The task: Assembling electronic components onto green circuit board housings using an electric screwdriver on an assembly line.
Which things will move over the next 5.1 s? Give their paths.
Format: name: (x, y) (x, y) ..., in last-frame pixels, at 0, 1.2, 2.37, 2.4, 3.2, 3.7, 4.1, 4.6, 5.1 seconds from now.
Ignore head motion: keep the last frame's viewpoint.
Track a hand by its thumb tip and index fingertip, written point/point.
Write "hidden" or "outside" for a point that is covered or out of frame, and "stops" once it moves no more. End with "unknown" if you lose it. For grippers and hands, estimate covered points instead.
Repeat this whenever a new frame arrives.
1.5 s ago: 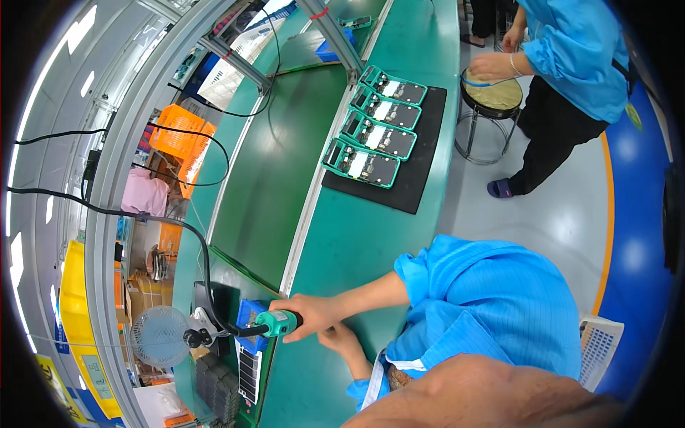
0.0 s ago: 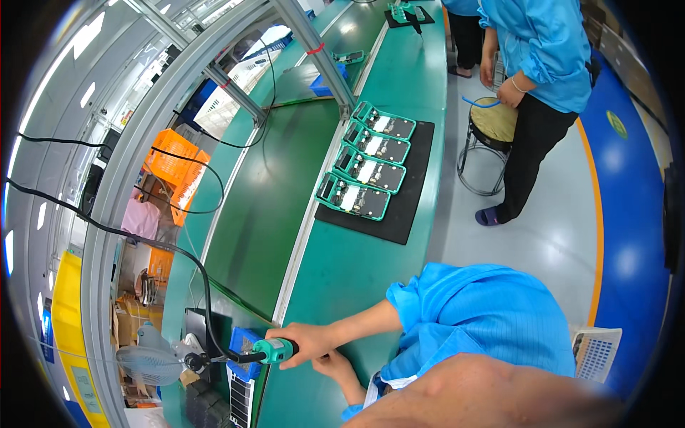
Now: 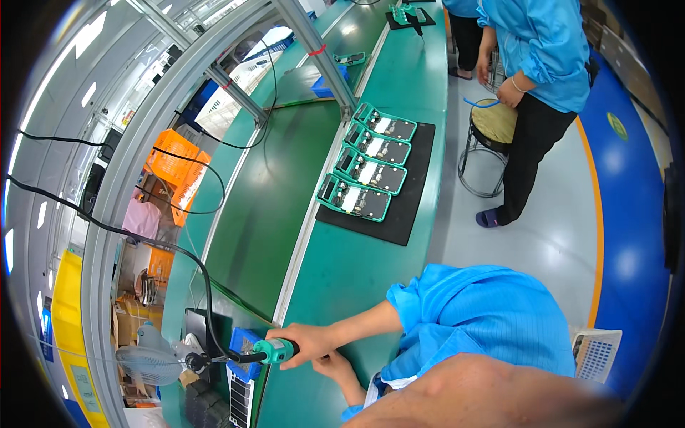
green electric screwdriver: (276, 350) (279, 351) (279, 351) (279, 352) (281, 349) (273, 339) (248, 383) (234, 419) (239, 401)
left hand: (325, 342)/(324, 342) (327, 342)/(326, 342) (328, 342)/(321, 340) (328, 342)/(321, 340) (326, 341)/(324, 341) (320, 342)/(317, 341) (263, 398)/(266, 394) (247, 423)/(254, 421) (251, 408)/(257, 407)
right hand: (286, 369)/(272, 350) (288, 369)/(275, 353) (288, 369)/(275, 351) (288, 369)/(275, 351) (288, 367)/(276, 350) (278, 359)/(270, 341) (252, 398)/(246, 382) outside/(232, 418) (242, 413)/(234, 400)

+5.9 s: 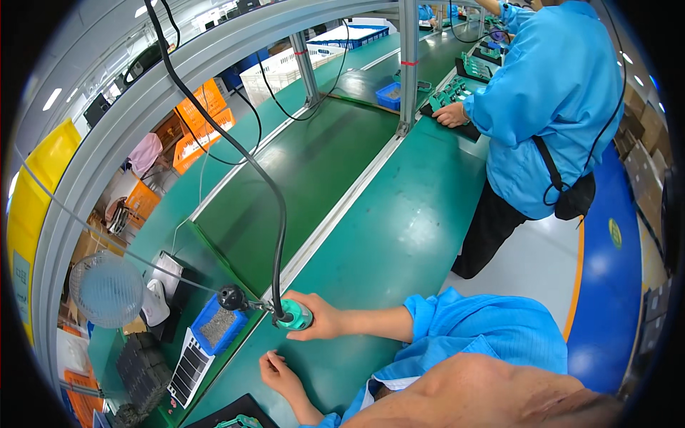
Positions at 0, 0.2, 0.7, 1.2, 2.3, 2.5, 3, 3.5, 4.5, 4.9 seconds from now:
green electric screwdriver: (293, 316) (292, 315) (287, 320) (283, 320) (280, 320) (296, 288) (302, 282) (291, 289) (311, 238) (315, 238)
black mat with four green housings: (236, 418) (236, 418) (236, 418) (236, 418) (236, 418) (236, 418) (236, 418) (253, 414) (297, 328) (297, 328)
left hand: (270, 353)/(277, 355) (268, 352)/(276, 354) (265, 357)/(274, 358) (263, 358)/(271, 359) (259, 358)/(269, 361) (263, 348)/(269, 352) outside outside (207, 316)/(202, 316) (210, 311)/(207, 314)
right hand: (288, 336)/(276, 309) (287, 338)/(277, 309) (283, 343)/(272, 315) (279, 343)/(268, 315) (278, 342)/(270, 316) (286, 318)/(277, 300) (290, 299)/(282, 286) (283, 307)/(273, 293) (303, 252)/(298, 242) (305, 254)/(301, 242)

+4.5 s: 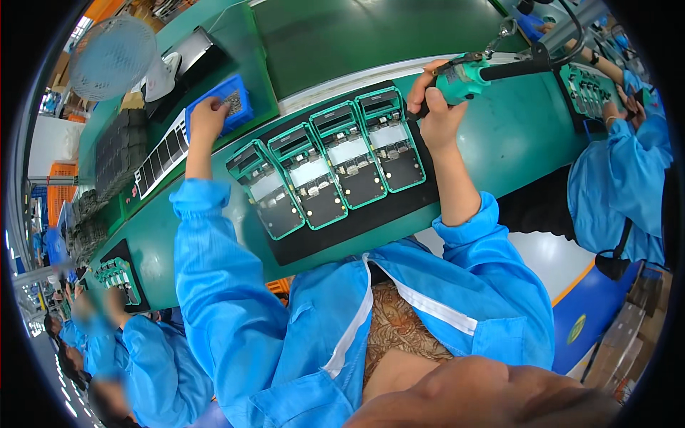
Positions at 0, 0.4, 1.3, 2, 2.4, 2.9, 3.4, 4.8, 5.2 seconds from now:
green electric screwdriver: (458, 80) (463, 85) (435, 114) (383, 145) (430, 109) (394, 98) (385, 94) (277, 201) (230, 153)
left hand: (224, 101)/(219, 97) (233, 95)/(228, 98) (303, 155)/(303, 151) (341, 190)/(331, 191) (286, 133)/(271, 119) (224, 108)/(221, 110) (211, 103)/(209, 110) (309, 207)/(298, 206) (207, 144)/(192, 117)
right hand: (428, 88)/(430, 68) (429, 92)/(436, 71) (386, 130)/(400, 98) (332, 186)/(342, 132) (367, 137)/(370, 93) (348, 118)/(352, 84) (343, 110)/(351, 85) (246, 258)/(249, 154) (196, 200)/(204, 146)

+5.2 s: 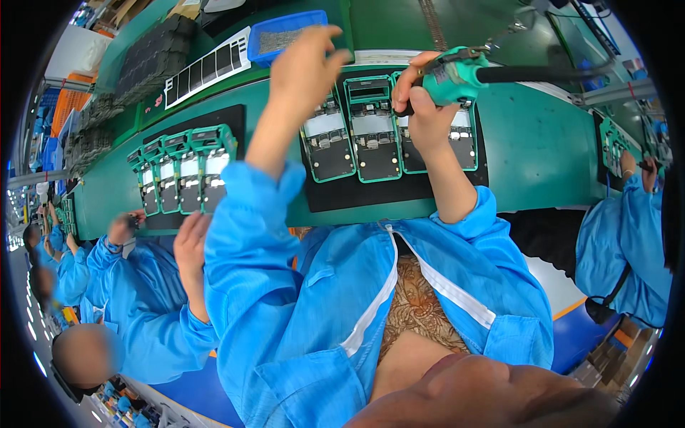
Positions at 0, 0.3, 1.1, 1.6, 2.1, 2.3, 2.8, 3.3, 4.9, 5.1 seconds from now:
green electric screwdriver: (452, 77) (437, 81) (417, 74) (448, 98) (424, 114) (403, 115) (360, 65) (353, 67) (134, 177) (199, 139)
left hand: (345, 60)/(339, 35) (304, 35)/(296, 30) (281, 21)/(278, 26) (340, 138)/(343, 129) (358, 149)/(349, 149) (351, 148)/(342, 140) (142, 180)/(130, 188) (148, 180)/(147, 189) (167, 176)/(169, 162) (166, 176)/(169, 163)
right hand: (406, 87)/(414, 62) (394, 89)/(401, 64) (383, 86)/(386, 71) (422, 111)/(411, 70) (407, 140)/(384, 86) (368, 141)/(359, 88) (319, 81)/(324, 61) (322, 86)/(323, 67) (121, 188)/(126, 157) (177, 140)/(190, 114)

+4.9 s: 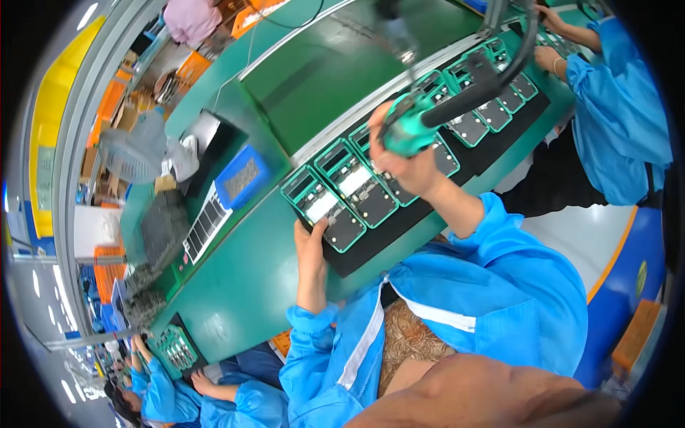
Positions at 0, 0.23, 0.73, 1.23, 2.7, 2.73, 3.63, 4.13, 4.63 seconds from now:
green electric screwdriver: (405, 125) (449, 87) (387, 111) (407, 104) (428, 120) (428, 120) (417, 113) (413, 105) (406, 106)
left hand: (322, 222)/(313, 212) (316, 226)/(309, 217) (317, 221)/(287, 217) (279, 156)/(270, 153) (392, 174)/(387, 175) (393, 174)/(388, 175) (357, 158)/(344, 147) (277, 150)/(272, 152) (269, 148)/(267, 149)
right hand: (368, 160)/(370, 123) (418, 102)/(418, 82) (373, 125)/(378, 106) (387, 119)/(392, 101) (417, 141)/(396, 121) (417, 142)/(396, 121) (396, 133)/(390, 114) (393, 121)/(392, 105) (389, 122)/(389, 110)

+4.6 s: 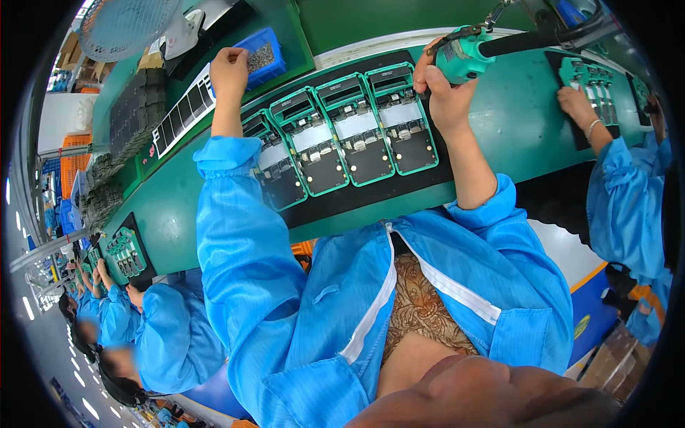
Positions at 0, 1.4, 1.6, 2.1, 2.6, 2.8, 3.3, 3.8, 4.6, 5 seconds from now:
green electric screwdriver: (460, 56) (425, 78) (413, 59) (403, 61) (394, 55) (393, 56) (236, 134) (236, 150) (270, 80) (274, 87)
left hand: (246, 52)/(244, 52) (365, 127)/(357, 114) (308, 66)/(300, 56) (265, 47)/(260, 48) (252, 47)/(251, 45) (278, 89)/(277, 82) (303, 160)/(290, 160) (291, 161)/(278, 165) (245, 54)/(242, 52) (235, 52)/(236, 49)
right hand: (423, 65)/(430, 48) (367, 104)/(373, 64) (371, 80)/(372, 52) (363, 80)/(367, 55) (361, 80)/(360, 62) (354, 81)/(357, 60) (211, 208)/(212, 101) (206, 206)/(208, 126) (237, 123)/(238, 84) (241, 130)/(243, 104)

